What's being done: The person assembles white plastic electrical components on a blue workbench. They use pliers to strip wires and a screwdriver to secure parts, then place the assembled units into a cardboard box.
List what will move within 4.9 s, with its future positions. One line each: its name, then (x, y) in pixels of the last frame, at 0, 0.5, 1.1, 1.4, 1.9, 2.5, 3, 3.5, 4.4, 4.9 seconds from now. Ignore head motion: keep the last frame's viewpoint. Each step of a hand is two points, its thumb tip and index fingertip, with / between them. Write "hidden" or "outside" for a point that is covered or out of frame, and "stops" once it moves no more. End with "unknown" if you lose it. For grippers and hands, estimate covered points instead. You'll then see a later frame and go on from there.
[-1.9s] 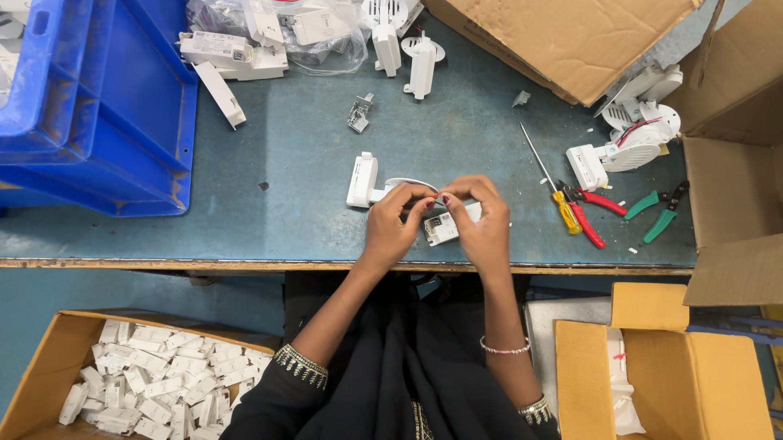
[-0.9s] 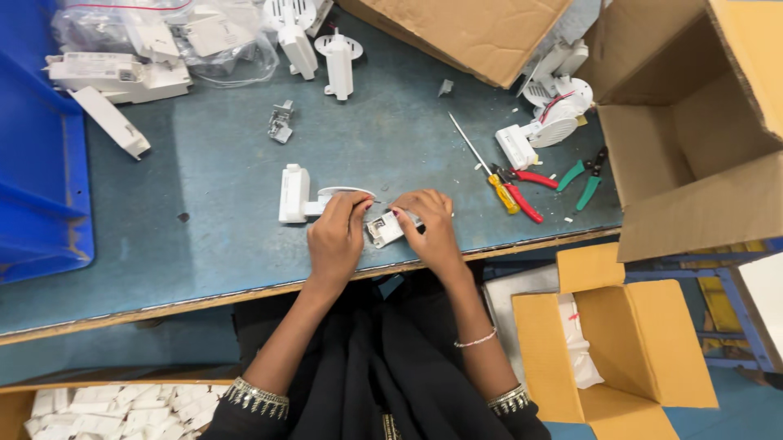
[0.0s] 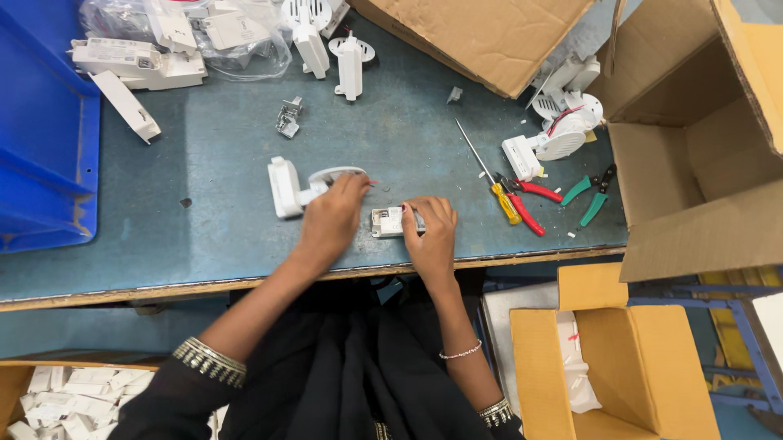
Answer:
white track adapter with round vented disc: (305, 193) (282, 179) (292, 181) (291, 182) (291, 184) (291, 188) (288, 188) (286, 188) (291, 188) (294, 189)
yellow-handled screwdriver: (493, 182) (493, 182) (496, 180) (496, 181) (485, 214) (558, 222) (384, 335) (342, 393) (453, 189) (459, 185)
left hand: (366, 190)/(365, 184) (340, 194)/(342, 189) (348, 196)/(346, 190) (349, 197)/(347, 189) (353, 198)/(349, 192) stops
right hand: (405, 208)/(406, 205) (405, 208)/(405, 205) (495, 213)/(513, 198) (504, 210)/(515, 201) (493, 234)/(488, 240) (500, 252)/(499, 244) (401, 352)/(385, 341) (369, 395)/(354, 384) (461, 224)/(456, 211) (475, 201)/(488, 182)

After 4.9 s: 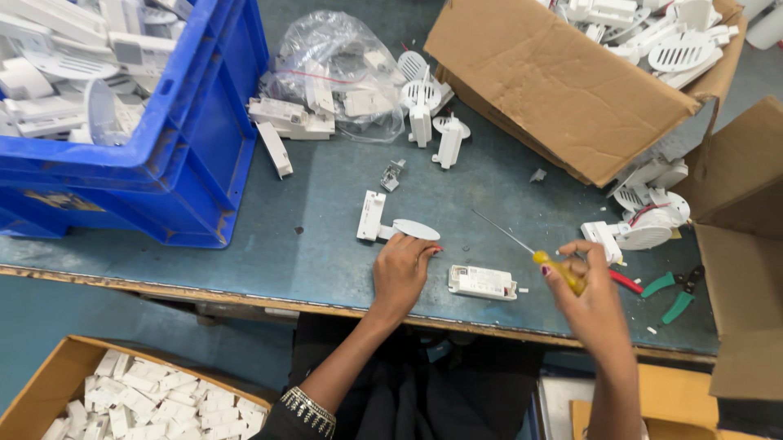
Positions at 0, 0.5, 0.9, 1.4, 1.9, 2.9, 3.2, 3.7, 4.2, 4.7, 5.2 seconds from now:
white track adapter with round vented disc: (385, 229) (391, 229) (396, 235) (398, 234) (400, 237) (402, 241) (404, 241) (403, 241) (404, 242) (407, 242) (409, 235)
yellow-handled screwdriver: (535, 253) (519, 274) (507, 290) (576, 260) (580, 276) (541, 278) (538, 279) (532, 282) (526, 280) stops
left hand: (434, 249)/(434, 244) (439, 249)/(436, 243) (442, 255)/(441, 250) (440, 264)/(438, 256) (443, 271)/(442, 262) (442, 276)/(444, 267) (442, 277)/(446, 266) (436, 275)/(446, 262) (436, 276)/(447, 263) (445, 279)/(456, 270) (442, 274)/(450, 268)
right hand: (548, 271)/(562, 255) (695, 262)/(721, 234) (470, 297)/(479, 263) (542, 256)/(533, 238) (718, 270)/(633, 290) (620, 266)/(593, 300) (616, 271)/(589, 302) (610, 274)/(586, 305) (596, 271)/(575, 303) (590, 266)/(568, 296) (595, 262)/(569, 295)

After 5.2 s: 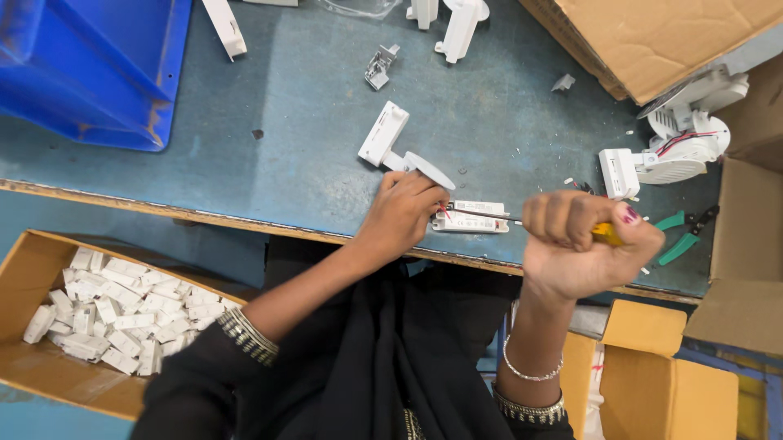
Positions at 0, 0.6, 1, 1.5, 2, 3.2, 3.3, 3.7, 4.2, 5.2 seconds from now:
white track adapter with round vented disc: (395, 156) (396, 159) (393, 160) (387, 175) (385, 175) (382, 172) (382, 172) (381, 170) (387, 169) (386, 177)
yellow-handled screwdriver: (538, 222) (536, 221) (525, 200) (523, 198) (523, 195) (526, 196) (524, 195) (603, 196) (592, 193) (562, 170)
left hand: (433, 207)/(443, 201) (438, 211)/(440, 204) (445, 204)/(441, 190) (432, 211)/(448, 196) (441, 215)/(448, 201) (443, 209)/(443, 204) (443, 208)/(442, 205) (440, 211)/(444, 201) (433, 208)/(444, 191) (376, 80)/(367, 58)
right hand: (638, 215)/(588, 250) (640, 216)/(591, 248) (620, 169)/(580, 219) (608, 158)/(574, 212) (615, 152)/(577, 209) (620, 156)/(576, 210) (619, 155)/(576, 208) (707, 190)/(658, 222) (623, 215)/(629, 217) (500, 204)/(498, 197)

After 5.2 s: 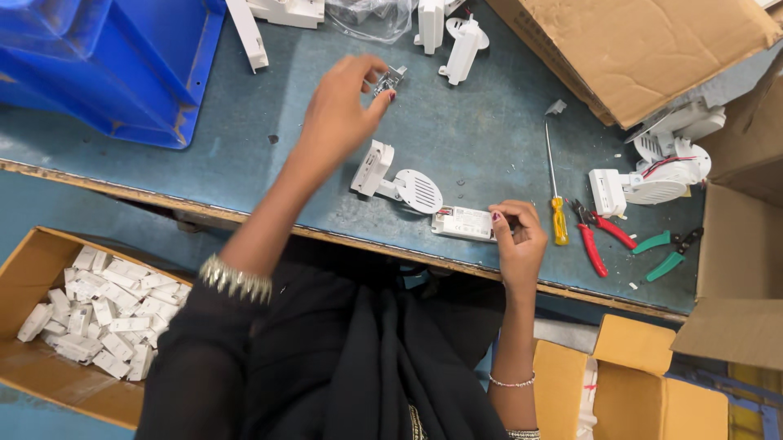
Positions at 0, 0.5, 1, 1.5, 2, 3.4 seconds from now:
white rectangular LED driver: (467, 224) (471, 226) (457, 222) (457, 225) (445, 220) (460, 225)
small grey plastic terminal cover: (387, 83) (398, 75) (478, 222) (466, 215) (454, 208) (484, 210)
left hand: (385, 99)/(378, 79) (382, 79)/(383, 73) (432, 235)/(432, 216) (413, 221)/(431, 191) (409, 220)/(429, 185) (416, 232)/(430, 194)
right hand: (495, 216)/(493, 210) (511, 215)/(508, 212) (478, 225)/(481, 209) (469, 228)/(477, 212) (446, 217)/(454, 199) (491, 215)/(491, 201)

